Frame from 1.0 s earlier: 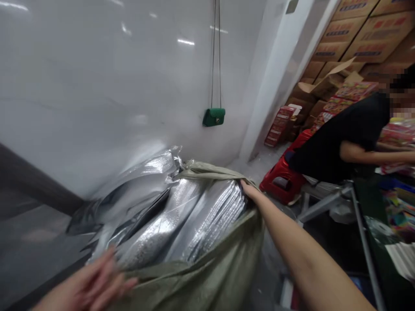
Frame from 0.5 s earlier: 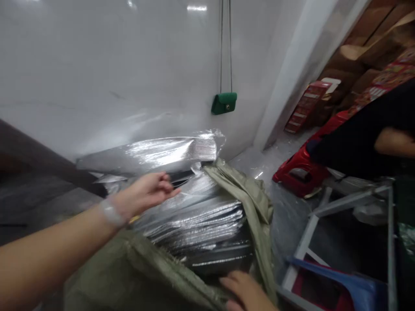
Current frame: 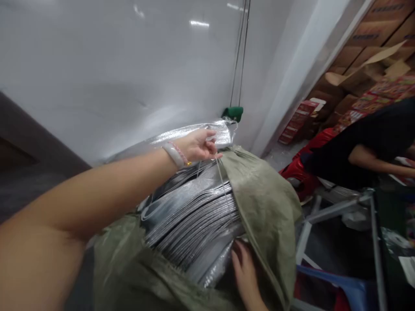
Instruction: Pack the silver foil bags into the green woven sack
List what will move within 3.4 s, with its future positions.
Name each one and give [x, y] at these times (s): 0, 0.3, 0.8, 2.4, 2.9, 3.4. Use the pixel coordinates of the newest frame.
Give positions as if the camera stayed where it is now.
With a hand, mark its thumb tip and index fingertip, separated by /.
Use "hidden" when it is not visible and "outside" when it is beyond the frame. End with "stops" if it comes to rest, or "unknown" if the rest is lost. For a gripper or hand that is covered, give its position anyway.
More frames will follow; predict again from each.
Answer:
green woven sack: [253, 225] [252, 202] [247, 226] [229, 239] [223, 213] [218, 190]
tied bundle of silver foil bags: [191, 220] [192, 207] [184, 213] [205, 206] [189, 193] [178, 179]
left hand: [214, 136]/[212, 137] [210, 119]/[210, 125] [208, 122]/[207, 124] unknown
right hand: [234, 259]/[230, 250] [233, 218]/[237, 213] [211, 244]/[211, 252] [253, 176]/[259, 181] [209, 204]/[203, 191] [212, 183]/[214, 187]

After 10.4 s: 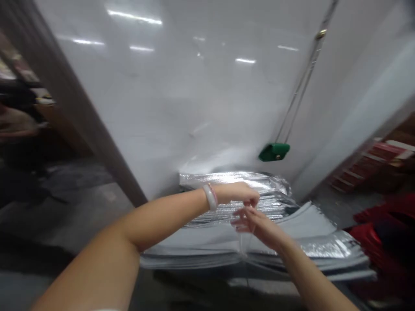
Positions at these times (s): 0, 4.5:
green woven sack: [207, 289] [197, 239]
loose silver foil bags: [233, 180] [272, 279]
left hand: [253, 205]/[250, 207] [209, 246]/[212, 239]
right hand: [241, 212]/[236, 215] [231, 299]/[235, 284]

